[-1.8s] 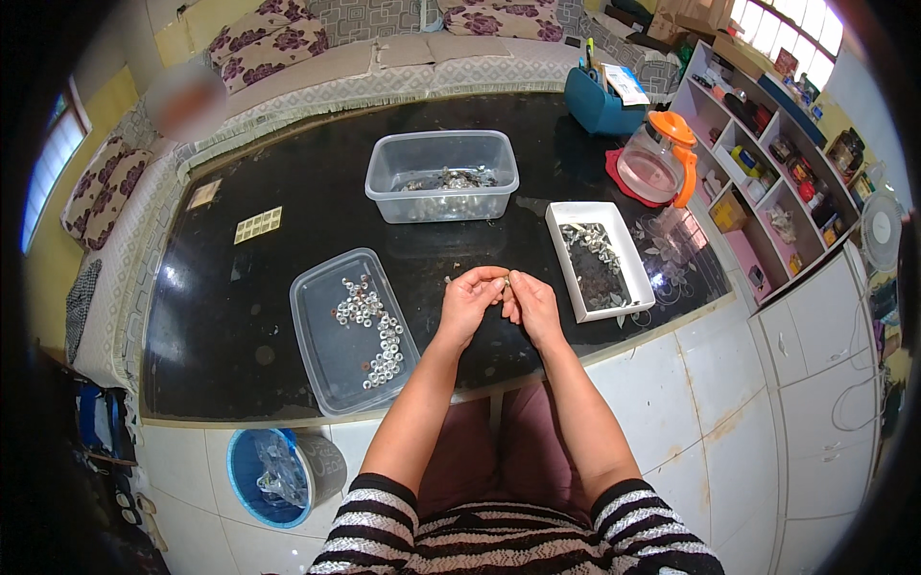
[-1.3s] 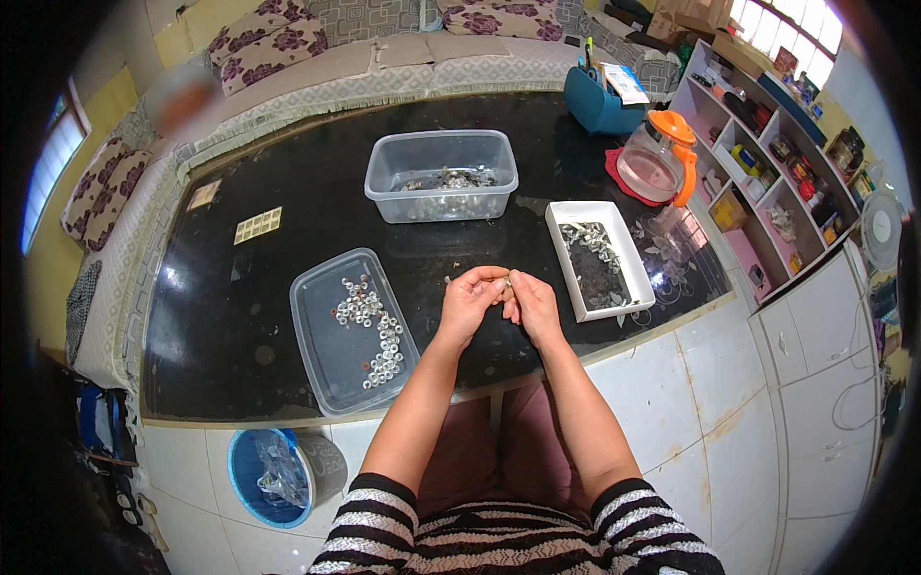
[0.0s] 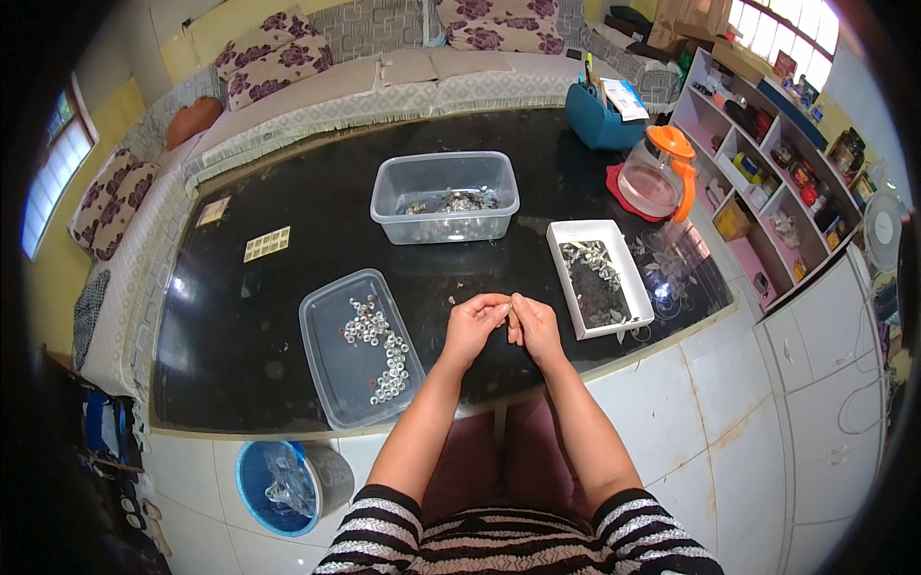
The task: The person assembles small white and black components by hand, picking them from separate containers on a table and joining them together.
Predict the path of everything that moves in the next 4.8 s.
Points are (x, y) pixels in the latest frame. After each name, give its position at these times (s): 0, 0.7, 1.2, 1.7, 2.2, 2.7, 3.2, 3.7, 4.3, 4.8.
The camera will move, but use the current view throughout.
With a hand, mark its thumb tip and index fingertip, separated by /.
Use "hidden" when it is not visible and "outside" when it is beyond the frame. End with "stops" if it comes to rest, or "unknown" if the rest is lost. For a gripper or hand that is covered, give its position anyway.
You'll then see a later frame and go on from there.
small white and black assembled component: (509, 306) (508, 311) (509, 311) (469, 248) (432, 195) hidden hidden hidden hidden hidden
left hand: (508, 307)/(511, 301) (508, 310)/(511, 305) (505, 310)/(509, 304) (464, 252)/(464, 246) (430, 193)/(427, 189) (428, 254)/(428, 249) (352, 320)/(351, 313) (370, 372)/(366, 358) (389, 384)/(387, 373) (391, 386)/(388, 379)
right hand: (518, 296)/(513, 324) (517, 297)/(514, 324) (518, 296)/(515, 324) (518, 313)/(516, 331) (568, 333)/(564, 347) (573, 263)/(580, 258) (585, 257)/(584, 254) (483, 325)/(479, 321) (482, 336)/(478, 330) (478, 338)/(476, 332)

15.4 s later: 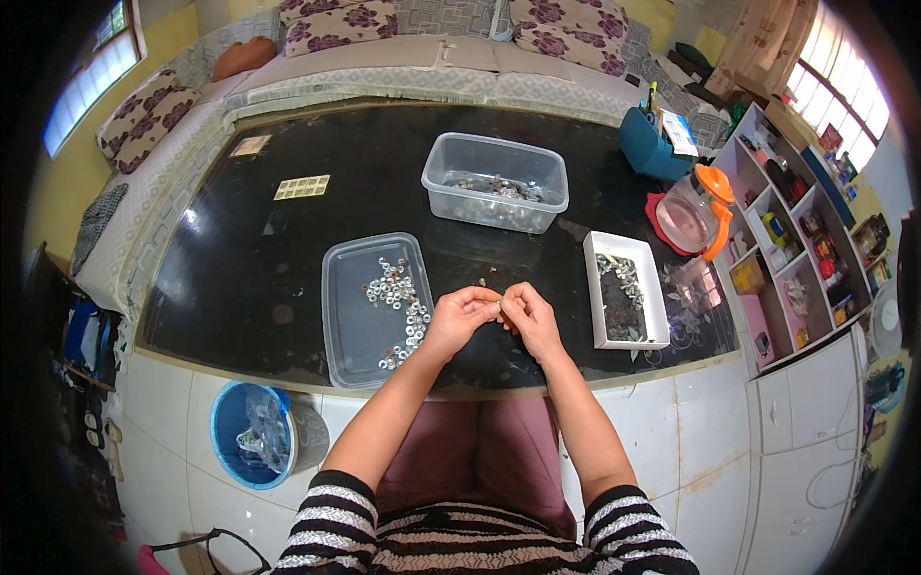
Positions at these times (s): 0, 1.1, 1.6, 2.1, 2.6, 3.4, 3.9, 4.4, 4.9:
left hand: (497, 306)/(499, 298) (497, 307)/(501, 300) (498, 307)/(500, 301) (498, 309)/(499, 302) (497, 309)/(497, 303) (473, 174)/(472, 170) (502, 230)/(505, 223) (547, 308)/(549, 304) (529, 321)/(531, 313)
right hand: (506, 296)/(503, 310) (508, 295)/(504, 312) (504, 300)/(506, 317) (505, 297)/(508, 314) (503, 298)/(508, 317) (491, 313)/(504, 321) (525, 311)/(530, 317) (622, 270)/(624, 266) (618, 268)/(622, 264)

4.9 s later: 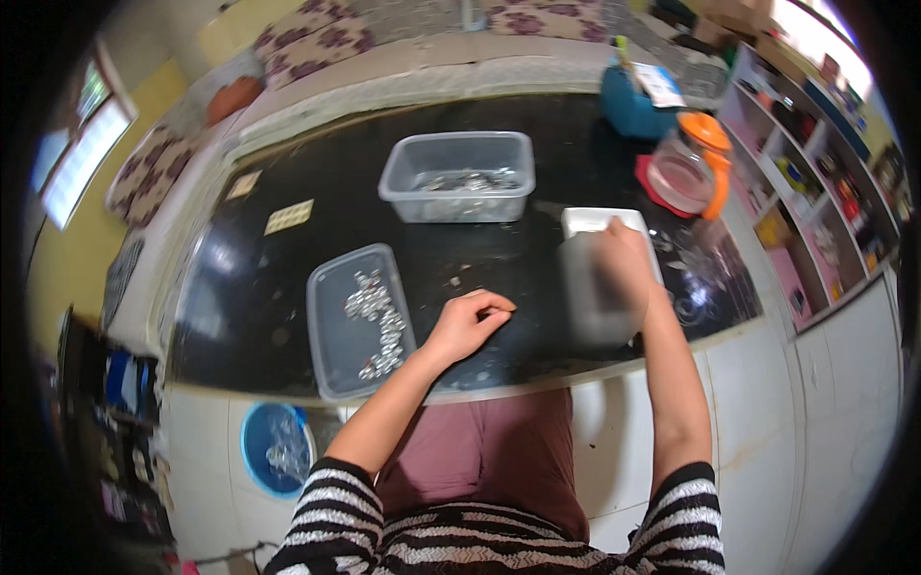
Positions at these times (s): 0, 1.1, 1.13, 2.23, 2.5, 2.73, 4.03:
small white ring: hidden hidden hidden (460, 291) (490, 300) stops
left hand: (505, 316)/(507, 308) (372, 316)/(368, 313) (373, 316)/(369, 313) (455, 297)/(455, 289) (487, 303)/(492, 290) stops
right hand: (604, 243)/(608, 238) (491, 304)/(492, 301) (491, 304)/(494, 300) (495, 307)/(497, 297) (495, 300)/(499, 294) stops

